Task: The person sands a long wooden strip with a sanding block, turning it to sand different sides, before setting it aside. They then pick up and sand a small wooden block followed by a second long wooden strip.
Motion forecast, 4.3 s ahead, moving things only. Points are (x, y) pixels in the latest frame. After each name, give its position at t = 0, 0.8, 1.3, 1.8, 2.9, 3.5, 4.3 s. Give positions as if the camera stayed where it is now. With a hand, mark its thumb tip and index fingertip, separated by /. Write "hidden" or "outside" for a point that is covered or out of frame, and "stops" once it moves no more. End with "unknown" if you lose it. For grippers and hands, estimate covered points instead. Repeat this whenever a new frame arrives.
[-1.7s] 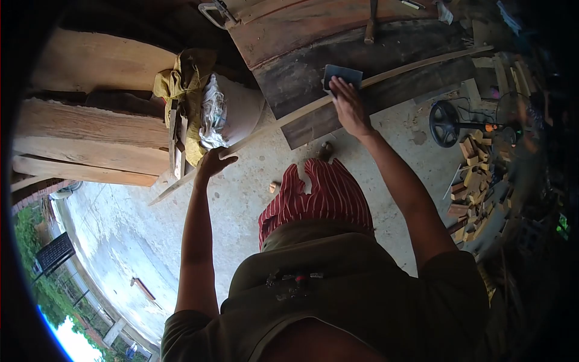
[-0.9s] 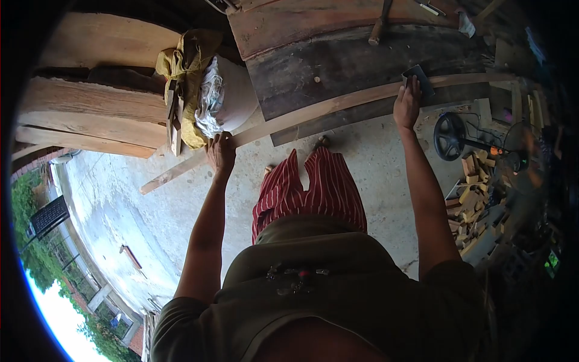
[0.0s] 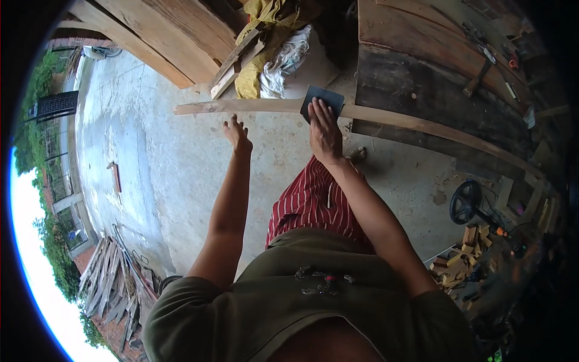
long thin wooden strip: (357, 112) (319, 109) (325, 109) (363, 115) (462, 136) (465, 136) (499, 149)
dark sandpaper sanding block: (322, 104) (246, 97) (248, 97) (397, 108) (509, 155) (510, 146) (537, 165)
left hand: (233, 115)/(224, 116) (215, 106)/(224, 99) (214, 107)/(221, 100) (252, 102)/(262, 102) (420, 129)/(431, 118) (445, 136)/(456, 124) (496, 155)/(505, 144)
right hand: (318, 123)/(318, 103) (255, 112)/(243, 100) (253, 113)/(242, 100) (380, 126)/(380, 105) (497, 150)/(503, 146) (500, 146)/(506, 142) (531, 163)/(535, 160)

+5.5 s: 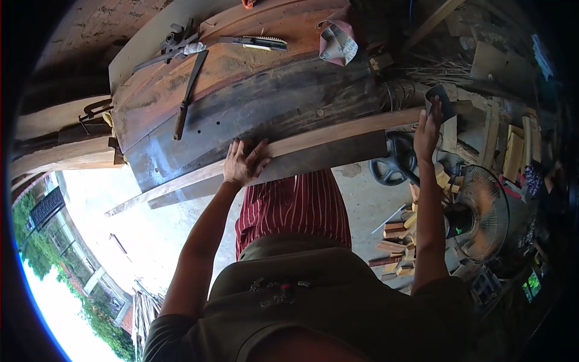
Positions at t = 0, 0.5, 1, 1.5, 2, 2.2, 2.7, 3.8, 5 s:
long thin wooden strip: (276, 148) (222, 166) (198, 176) (204, 169) (214, 162) (220, 159) (203, 165) (206, 160) (276, 148)
dark sandpaper sanding block: (439, 104) (433, 100) (411, 120) (394, 116) (356, 127) (249, 151) (251, 159) (186, 172) (448, 112)
left hand: (267, 160)/(266, 139) (268, 162)/(265, 141) (154, 179)/(152, 194) (148, 189)/(149, 195) (145, 186)/(152, 189) (148, 186)/(154, 190) (146, 188)/(147, 190) (146, 188)/(146, 190) (240, 163)/(235, 154)
right hand: (429, 109)/(439, 97) (427, 105)/(437, 92) (396, 119)/(406, 113) (378, 120)/(388, 118) (340, 137)/(350, 119) (253, 172)/(238, 157) (254, 176)/(236, 163) (193, 184)/(182, 175) (428, 116)/(437, 104)

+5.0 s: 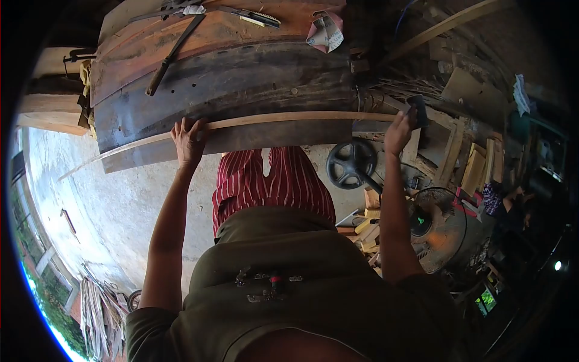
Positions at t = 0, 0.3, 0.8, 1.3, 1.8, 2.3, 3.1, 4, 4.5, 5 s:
long thin wooden strip: (244, 120) (250, 119) (202, 110) (174, 124) (157, 133) (151, 136) (162, 133) (124, 157) (116, 162) (125, 162)
dark sandpaper sanding block: (416, 112) (407, 103) (374, 77) (251, 85) (170, 116) (264, 84) (268, 65) (137, 136) (115, 157) (87, 186)
left hand: (206, 130)/(203, 119) (212, 129)/(208, 119) (302, 85)/(305, 81) (150, 148)/(136, 136) (123, 166)/(108, 160) (124, 166)/(109, 160) (78, 299)/(82, 295) (60, 206)/(61, 199) (80, 188)/(82, 185) (84, 189)/(86, 183)
right hand: (397, 113)/(407, 104) (393, 111)/(401, 99) (363, 89)/(366, 73) (248, 106)/(243, 87) (173, 138)/(165, 122) (242, 93)/(253, 76) (249, 78)/(265, 62) (135, 147)/(139, 132) (124, 170)/(110, 162) (93, 193)/(87, 188)

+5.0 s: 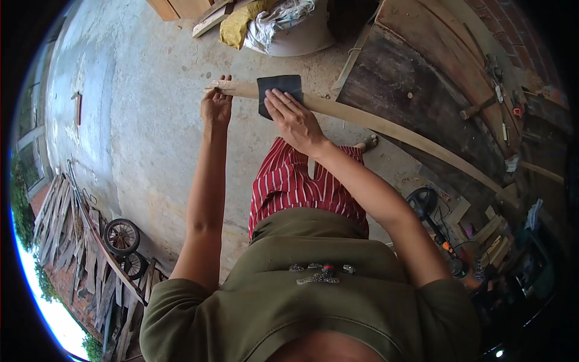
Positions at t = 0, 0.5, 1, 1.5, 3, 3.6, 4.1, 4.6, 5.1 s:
long thin wooden strip: (348, 113) (350, 114) (344, 116) (348, 107) (429, 148) (440, 143) (449, 148) (443, 146) (443, 145)
dark sandpaper sanding block: (280, 96) (321, 98) (442, 154) (305, 89) (479, 179) (477, 163) (457, 156) (480, 176) (488, 180)
left hand: (213, 85)/(216, 78) (211, 88)/(218, 78) (209, 89)/(227, 84) (207, 75)/(230, 70) (369, 126)/(378, 107) (387, 123)/(400, 109) (391, 121)/(401, 107) (398, 121)/(402, 112) (409, 124)/(412, 115)
right hand: (284, 115)/(275, 97) (313, 117)/(306, 97) (420, 152)/(429, 138) (301, 109)/(294, 90) (465, 174)/(474, 168) (465, 166)/(474, 158) (446, 167)/(456, 156) (467, 173)/(475, 167) (480, 177)/(485, 172)

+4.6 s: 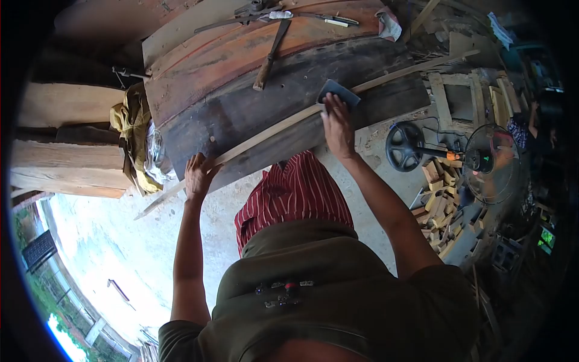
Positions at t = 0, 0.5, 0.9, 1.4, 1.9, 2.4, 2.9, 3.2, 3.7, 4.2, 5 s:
long thin wooden strip: (285, 124) (267, 133) (249, 144) (250, 142) (265, 134) (297, 121) (317, 106) (321, 106) (336, 109) (284, 134) (279, 136)
dark sandpaper sanding block: (338, 98) (361, 84) (362, 85) (362, 85) (362, 84) (363, 83) (302, 107) (412, 67) (421, 69) (416, 74) (390, 78)
left hand: (219, 167)/(213, 160) (220, 163)/(213, 157) (201, 329)/(213, 328) (141, 287)/(173, 291) (379, 235)/(369, 236) (474, 220)/(464, 214) (263, 136)/(254, 122) (265, 138)/(262, 129) (271, 146)/(271, 133) (276, 146)/(265, 135) (207, 193)/(196, 182)
right hand: (320, 115)/(322, 100) (347, 95)/(351, 81) (348, 89)/(355, 79) (348, 89)/(357, 79) (352, 95)/(352, 82) (357, 99)/(352, 86) (312, 127)/(302, 112) (400, 72)/(402, 63) (410, 73)/(412, 66) (407, 82)/(406, 70) (381, 92)/(378, 80)

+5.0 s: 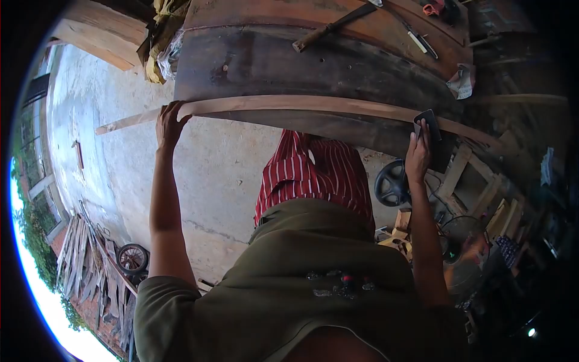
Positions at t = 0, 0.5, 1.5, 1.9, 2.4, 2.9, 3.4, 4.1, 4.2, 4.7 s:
long thin wooden strip: (289, 102) (336, 101) (351, 109) (336, 108) (337, 101) (338, 104) (338, 104) (329, 101) (329, 100) (286, 89)
dark sandpaper sanding block: (427, 127) (421, 104) (477, 128) (490, 139) (483, 136) (473, 128) (498, 146) (488, 141) (477, 135) (413, 102)
left hand: (192, 115)/(187, 99) (302, 114)/(307, 88) (239, 89)/(216, 114) (223, 89)/(220, 100) (229, 82)/(231, 89) (222, 85)/(222, 88) (228, 82)/(225, 87) (227, 82)/(221, 86) (230, 81)/(221, 86) (243, 81)/(227, 92)
right hand: (410, 132)/(415, 119) (405, 110)/(411, 100) (468, 128)/(473, 121) (483, 136)/(486, 133) (471, 134)/(478, 127) (459, 133)/(466, 123) (492, 143)/(494, 140) (481, 141)/(485, 135) (472, 140)/(477, 131) (408, 118)/(409, 101)

